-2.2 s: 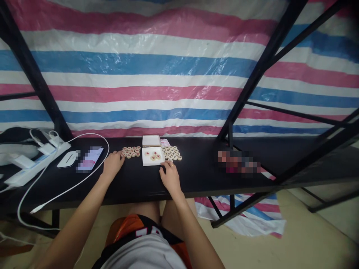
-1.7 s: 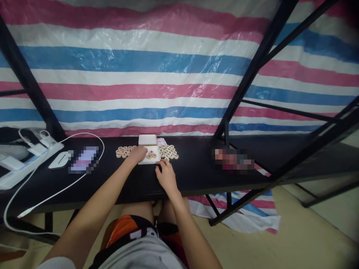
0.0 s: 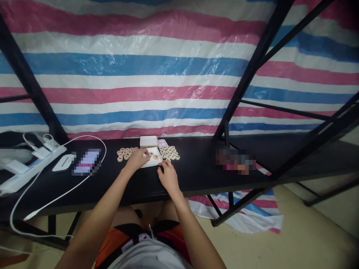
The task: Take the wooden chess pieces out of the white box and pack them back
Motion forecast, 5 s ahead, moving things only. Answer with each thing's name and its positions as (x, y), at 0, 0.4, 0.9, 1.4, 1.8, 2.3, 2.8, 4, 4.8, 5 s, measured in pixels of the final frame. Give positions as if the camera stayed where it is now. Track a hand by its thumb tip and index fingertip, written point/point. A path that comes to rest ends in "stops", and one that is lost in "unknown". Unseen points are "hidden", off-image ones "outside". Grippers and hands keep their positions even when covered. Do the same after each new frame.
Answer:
round wooden chess piece, red character: (149, 155) (130, 161) hidden hidden hidden hidden hidden hidden hidden hidden
round wooden chess piece, red character: (152, 153) (152, 153) (152, 153) (145, 152) (131, 159) hidden hidden hidden hidden hidden
round wooden chess piece, red character: (156, 157) (156, 157) (156, 157) (156, 157) (156, 157) (156, 157) (155, 156) (142, 170) (134, 164) (133, 164)
left hand: (148, 157)/(148, 157) (130, 163)/(129, 165) (147, 157)/(148, 155) (147, 154)/(148, 152) (133, 159)/(133, 160) (136, 163)/(138, 160) (145, 167)/(145, 166) (145, 172)/(145, 173) (137, 165)/(136, 167) (133, 165)/(135, 165)
right hand: (160, 168)/(158, 165) (160, 168)/(158, 165) (160, 168)/(157, 165) (160, 168)/(158, 165) (159, 168)/(158, 165) (160, 163)/(158, 156) (157, 157)/(155, 156) (153, 170)/(148, 168) (155, 168)/(151, 166) (155, 168)/(151, 166)

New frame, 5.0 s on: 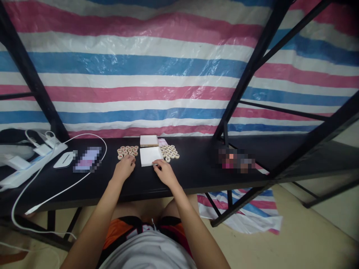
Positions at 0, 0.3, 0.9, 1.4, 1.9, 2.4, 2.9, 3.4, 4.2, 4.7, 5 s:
round wooden chess piece, black character: (168, 159) (168, 159) (168, 159) (168, 159) (168, 159) (168, 159) (168, 159) (167, 159) (165, 158) (158, 160) (159, 160)
left hand: (134, 162)/(135, 163) (131, 162)/(134, 162) (137, 161)/(139, 158) (143, 165)/(143, 165) (142, 165)/(143, 167) (142, 166)/(143, 168) (142, 167)/(143, 168) (143, 166)/(143, 165) (145, 166)/(145, 168) stops
right hand: (155, 166)/(151, 164) (155, 166)/(152, 165) (155, 166)/(152, 164) (155, 166)/(151, 164) (158, 164)/(155, 162) (158, 165)/(154, 164) (156, 165)/(153, 163) (167, 164)/(166, 160) (165, 162)/(162, 160) (157, 161)/(158, 163) (171, 158)/(169, 155)

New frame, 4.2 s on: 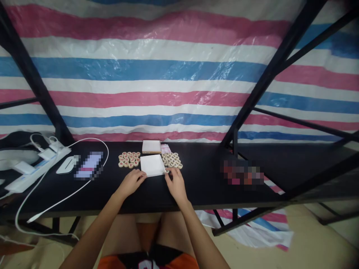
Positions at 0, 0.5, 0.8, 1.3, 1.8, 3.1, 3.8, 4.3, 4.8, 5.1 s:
round wooden chess piece, black character: hidden hidden (175, 168) (175, 168) (175, 168) (157, 173) (157, 173) hidden hidden hidden
right hand: (166, 174)/(164, 171) (159, 172)/(159, 174) (173, 169)/(172, 165) (174, 172)/(175, 166) (175, 171)/(176, 167) (175, 169)/(174, 164) (175, 171)/(173, 168) (152, 176)/(150, 176) (162, 170)/(160, 168) (171, 172)/(169, 166)

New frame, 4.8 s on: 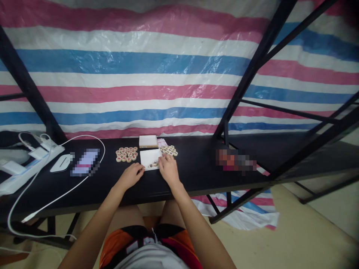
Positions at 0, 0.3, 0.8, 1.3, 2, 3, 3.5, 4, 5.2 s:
left hand: (144, 170)/(146, 171) (144, 169)/(145, 171) (143, 170)/(145, 165) (143, 170)/(145, 162) (143, 169)/(146, 167) stops
right hand: (160, 161)/(158, 160) (169, 163)/(167, 158) (157, 163)/(155, 161) (146, 167)/(145, 167) (150, 167)/(154, 164) (149, 170)/(152, 165) (149, 169)/(150, 163) (157, 162)/(156, 159) (168, 161)/(168, 160)

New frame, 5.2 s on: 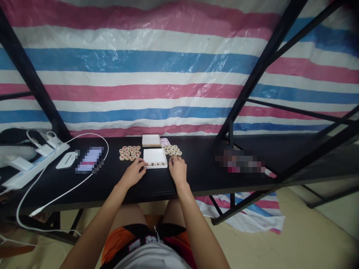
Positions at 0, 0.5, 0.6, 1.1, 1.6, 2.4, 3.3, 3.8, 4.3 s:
right hand: (172, 160)/(171, 159) (162, 161)/(160, 160) (162, 161)/(160, 159) (160, 162)/(160, 161) (161, 162)/(162, 161) (171, 158)/(170, 155) (166, 157)/(165, 154) (156, 163)/(155, 163) (155, 164)/(155, 164)

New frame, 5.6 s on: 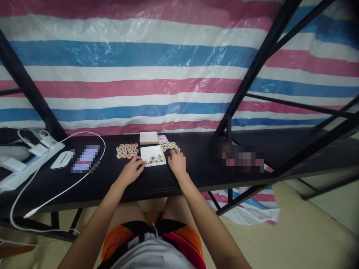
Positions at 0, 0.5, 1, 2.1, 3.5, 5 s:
left hand: (144, 165)/(146, 165) (144, 165)/(146, 165) (144, 165)/(147, 162) (147, 165)/(149, 158) (147, 167)/(150, 161) (144, 165)/(145, 166)
right hand: (171, 156)/(170, 153) (162, 155)/(159, 153) (150, 163)/(147, 161) (153, 161)/(153, 160) (158, 157)/(156, 156) (145, 160)/(144, 160)

